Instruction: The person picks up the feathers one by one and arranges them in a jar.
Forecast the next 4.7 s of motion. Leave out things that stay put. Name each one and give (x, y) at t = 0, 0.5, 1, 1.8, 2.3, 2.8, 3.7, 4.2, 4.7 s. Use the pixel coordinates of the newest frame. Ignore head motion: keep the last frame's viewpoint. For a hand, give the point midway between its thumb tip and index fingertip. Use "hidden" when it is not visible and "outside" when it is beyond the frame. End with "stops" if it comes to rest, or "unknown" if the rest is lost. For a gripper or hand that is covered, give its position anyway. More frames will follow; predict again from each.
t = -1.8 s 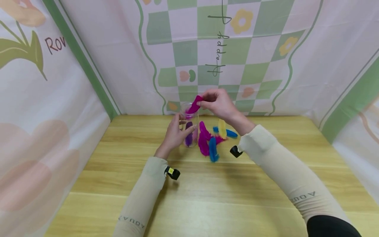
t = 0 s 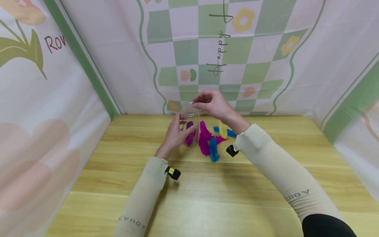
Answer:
right hand: (201, 103) (204, 102) (210, 105) (218, 114) (222, 121) (224, 125) (224, 134) (225, 138) (224, 140)

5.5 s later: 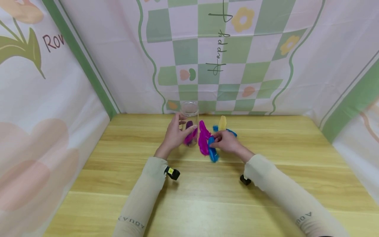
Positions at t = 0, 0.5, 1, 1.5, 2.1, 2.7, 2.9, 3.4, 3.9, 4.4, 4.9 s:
right hand: (219, 141) (218, 144) (219, 145) (218, 146) (220, 142) (222, 141) (222, 141) (223, 140) (225, 138) (225, 136) (225, 134)

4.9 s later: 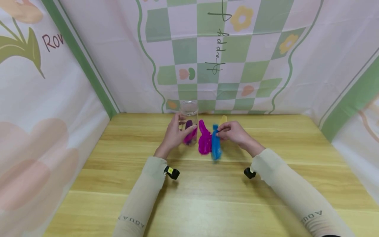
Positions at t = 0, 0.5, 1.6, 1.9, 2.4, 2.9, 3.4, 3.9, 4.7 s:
blue feather: (216, 145) (216, 144) (217, 142) (217, 141) (217, 140) (216, 138) (216, 137) (215, 134) (214, 131)
right hand: (224, 133) (225, 132) (226, 129) (226, 129) (226, 128) (227, 126) (227, 124) (226, 122) (226, 119)

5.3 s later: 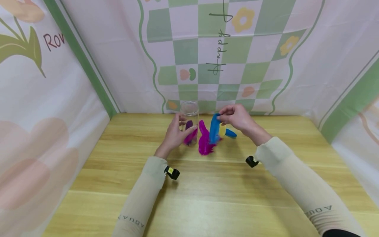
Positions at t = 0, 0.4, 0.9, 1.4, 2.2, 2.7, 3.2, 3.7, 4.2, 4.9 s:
blue feather: (214, 128) (214, 126) (214, 124) (215, 119) (214, 116) (214, 113) (213, 110) (213, 106) (212, 102) (210, 98)
right hand: (226, 116) (226, 114) (226, 112) (226, 107) (226, 104) (226, 101) (227, 98) (226, 95) (226, 90) (225, 85)

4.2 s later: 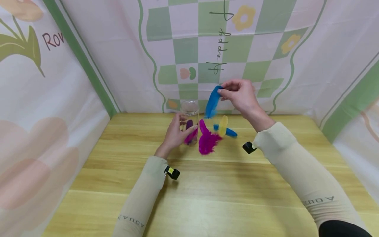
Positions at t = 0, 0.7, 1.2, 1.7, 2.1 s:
blue feather: (213, 101) (211, 97) (209, 94) (207, 90) (206, 89)
right hand: (227, 90) (225, 85) (225, 81) (224, 79) (223, 78)

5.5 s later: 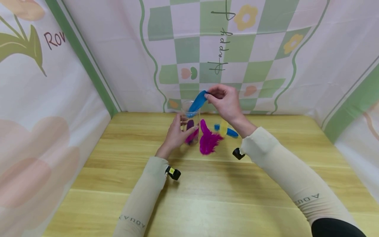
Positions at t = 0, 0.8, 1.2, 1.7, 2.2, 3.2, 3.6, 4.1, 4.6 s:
blue feather: (197, 103) (195, 106) (195, 107) (194, 108) (194, 108) (192, 135) stops
right hand: (213, 94) (211, 97) (211, 97) (209, 98) (207, 98) (205, 102) (212, 103) (219, 106) (223, 108)

